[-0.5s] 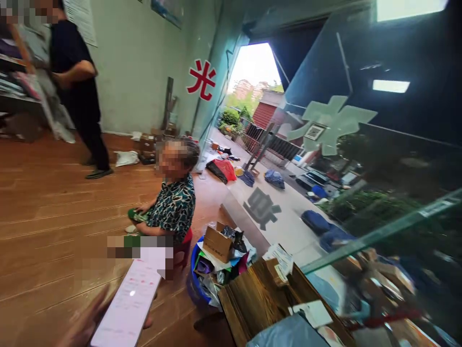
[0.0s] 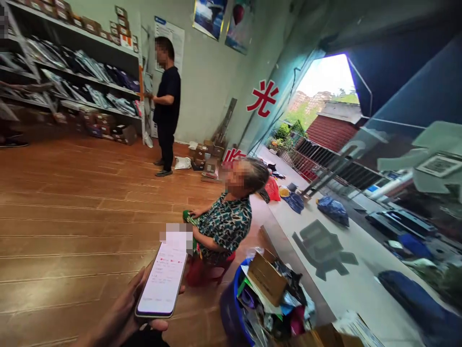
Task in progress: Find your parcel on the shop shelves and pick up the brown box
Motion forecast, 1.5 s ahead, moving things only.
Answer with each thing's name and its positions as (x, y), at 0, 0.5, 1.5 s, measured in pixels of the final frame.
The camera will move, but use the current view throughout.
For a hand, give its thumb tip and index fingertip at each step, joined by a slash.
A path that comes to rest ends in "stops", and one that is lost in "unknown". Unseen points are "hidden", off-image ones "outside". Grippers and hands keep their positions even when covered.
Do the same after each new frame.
smartphone with lit screen: (163, 276) (57, 205) outside
left hand: (149, 269)/(156, 260) (15, 200)/(64, 200) outside

